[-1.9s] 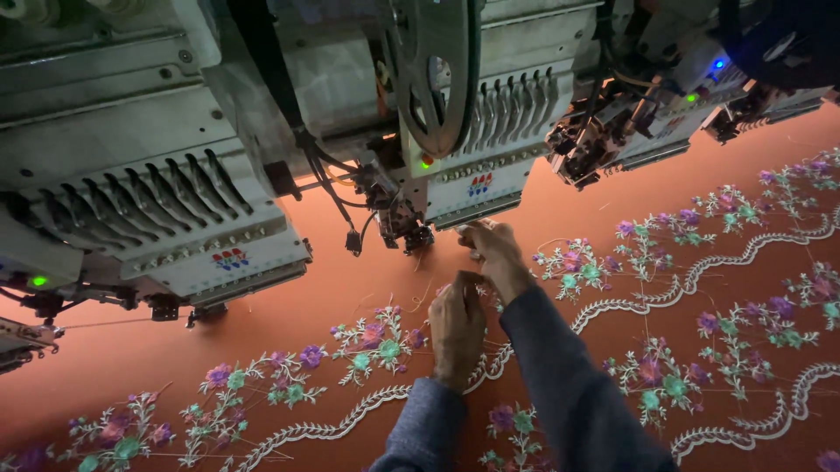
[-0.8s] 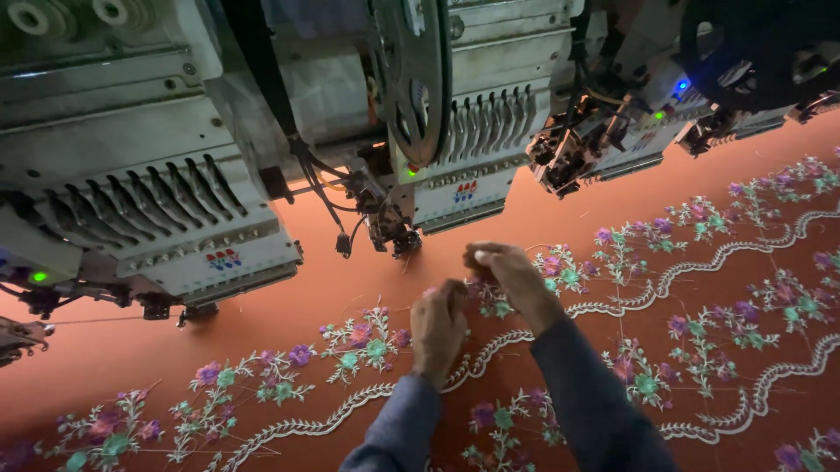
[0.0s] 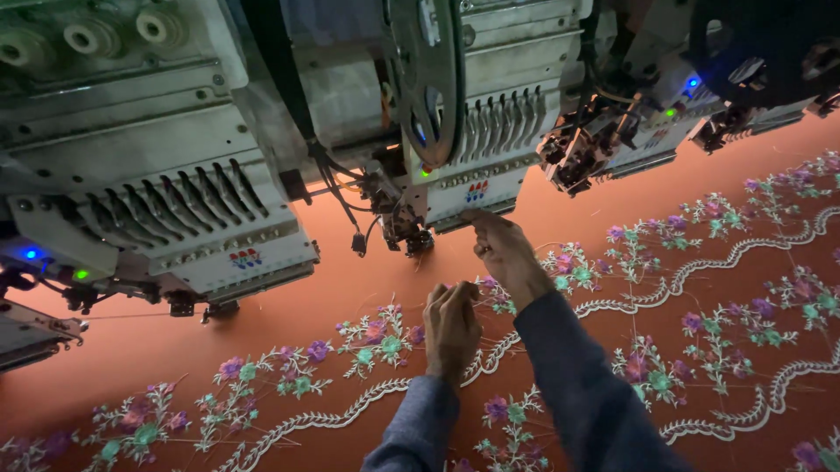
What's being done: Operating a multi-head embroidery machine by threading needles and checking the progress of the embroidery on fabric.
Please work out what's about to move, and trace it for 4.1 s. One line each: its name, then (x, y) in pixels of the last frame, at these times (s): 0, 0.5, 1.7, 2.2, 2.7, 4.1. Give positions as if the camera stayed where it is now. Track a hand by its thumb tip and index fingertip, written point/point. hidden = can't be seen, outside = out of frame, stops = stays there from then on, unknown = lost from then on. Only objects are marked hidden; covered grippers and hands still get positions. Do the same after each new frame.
left hand: (466, 305)/(476, 302) (484, 317)/(489, 317) (465, 305)/(473, 310) (461, 304)/(469, 293) (449, 254)/(462, 262) (447, 304)/(455, 310)
right hand: (473, 220)/(476, 223) (463, 249)/(466, 260) (460, 232)/(458, 232) (459, 237)/(470, 232) (469, 297)/(479, 283) (440, 237)/(454, 231)

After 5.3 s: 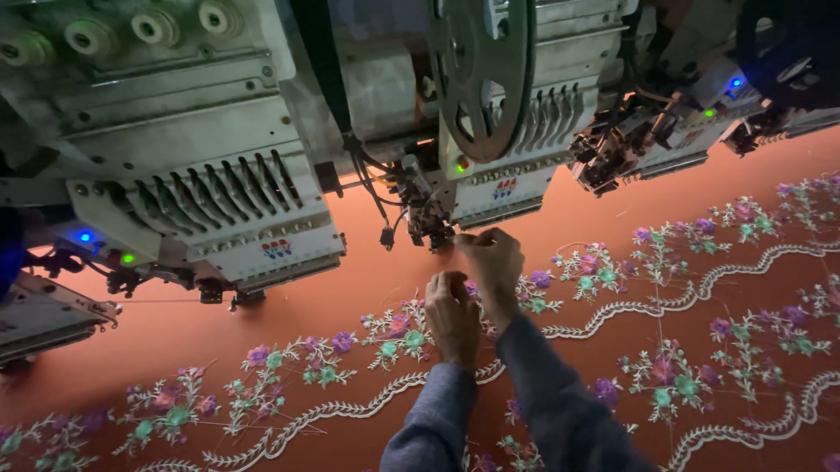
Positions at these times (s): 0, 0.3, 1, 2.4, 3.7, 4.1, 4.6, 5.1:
black metal sequin feeder attachment: (429, 223) (429, 223) (422, 211) (392, 242) stops
black metal sequin feeder attachment: (230, 292) (230, 292) (230, 292) (230, 292) (230, 292) (230, 292) (230, 292) (339, 246)
left hand: (456, 285)/(464, 282) (460, 286)/(467, 282) (470, 297)/(472, 293) (399, 445)/(412, 459) (385, 342)/(387, 346) (384, 343)/(384, 347) (384, 341)/(385, 347) (374, 322)/(381, 318)
right hand: (460, 239)/(469, 249) (473, 219)/(495, 244) (420, 225)/(435, 230) (422, 337)/(417, 319) (396, 251)/(418, 246) (418, 271)/(444, 262) (403, 248)/(424, 254) (353, 258)/(371, 250)

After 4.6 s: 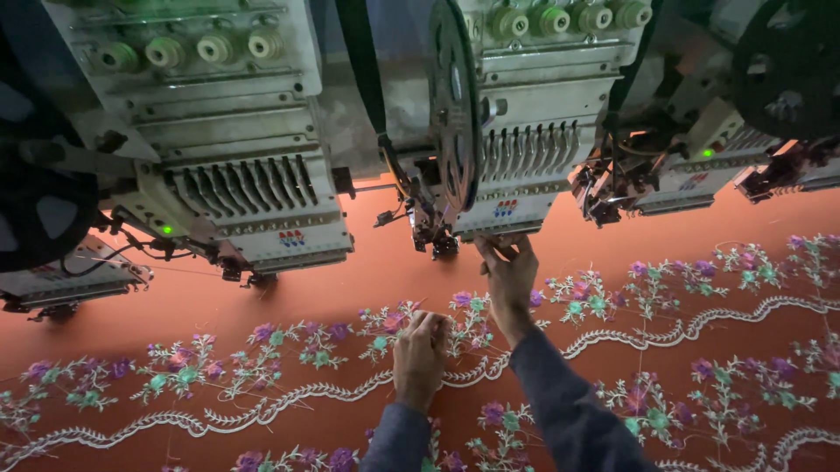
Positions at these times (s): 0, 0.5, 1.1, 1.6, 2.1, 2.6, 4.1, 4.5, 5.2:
black metal sequin feeder attachment: (436, 233) (437, 228) (433, 210) (516, 215) stops
left hand: (447, 322)/(446, 328) (443, 303)/(446, 302) (430, 287)/(430, 279) (420, 315)/(423, 303) (431, 372)/(434, 352) (405, 398)/(412, 378) (412, 310)/(418, 301) (386, 300)/(383, 291) (376, 268)/(377, 265)
right hand: (478, 240)/(497, 248) (432, 243)/(445, 239) (400, 220)/(425, 236) (418, 254)/(445, 242) (439, 350)/(439, 346) (501, 341)/(498, 337) (420, 248)/(424, 262) (400, 277)/(405, 271) (386, 269)/(391, 269)

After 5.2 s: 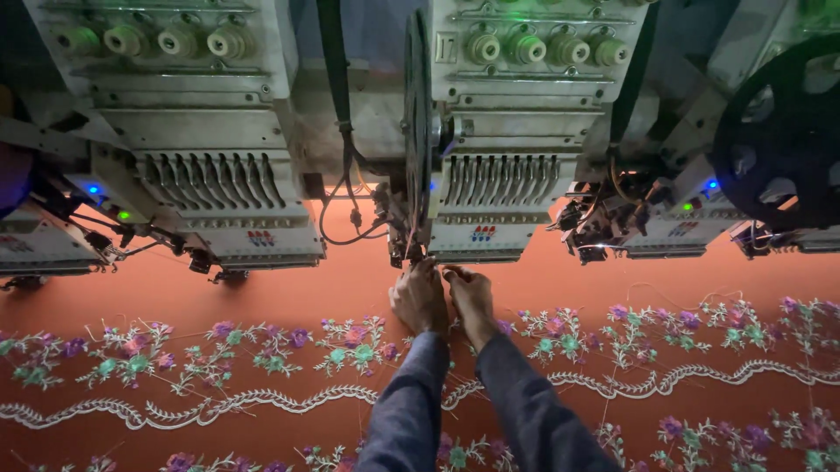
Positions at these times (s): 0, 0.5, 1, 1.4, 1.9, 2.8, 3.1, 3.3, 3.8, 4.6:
black metal sequin feeder attachment: (408, 244) (408, 244) (408, 244) (411, 231) (402, 217) (397, 239) stops
left hand: (433, 270)/(434, 267) (444, 292)/(443, 292) (440, 266)/(437, 263) (401, 263)/(404, 260) (386, 250)/(390, 253) (276, 318)/(271, 312) (280, 285)/(265, 274) (269, 285)/(259, 281) (262, 271)/(259, 262) (260, 281)/(262, 278)
right hand: (444, 272)/(446, 272) (440, 274)/(446, 278) (457, 257)/(447, 259) (398, 250)/(416, 260) (397, 230)/(411, 253) (296, 315)/(300, 311) stops

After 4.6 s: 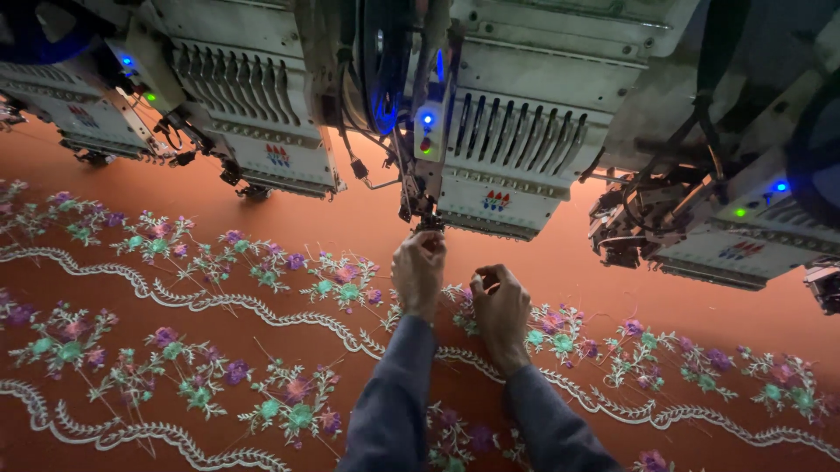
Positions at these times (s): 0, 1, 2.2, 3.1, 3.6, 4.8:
left hand: (439, 242)/(441, 240) (409, 227)/(418, 225) (426, 277)/(402, 265) outside unknown
right hand: (474, 279)/(476, 275) (424, 214)/(433, 223) (420, 286)/(429, 287) outside outside unknown

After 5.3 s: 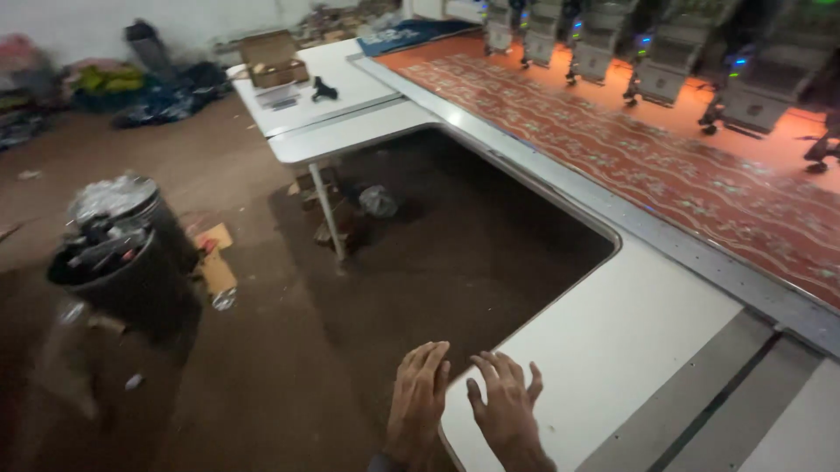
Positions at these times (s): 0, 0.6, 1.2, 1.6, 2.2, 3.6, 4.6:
left hand: (444, 363)/(445, 343) (445, 254)/(450, 244) (512, 196)/(521, 188) (584, 178)/(595, 171) (677, 167)/(690, 160) (798, 214)/(807, 202) (801, 202)/(809, 199)
right hand: (470, 381)/(470, 360) (475, 285)/(479, 272) (531, 219)/(538, 213) (604, 219)/(612, 214) (689, 197)/(708, 202) (838, 189)/(837, 199) outside

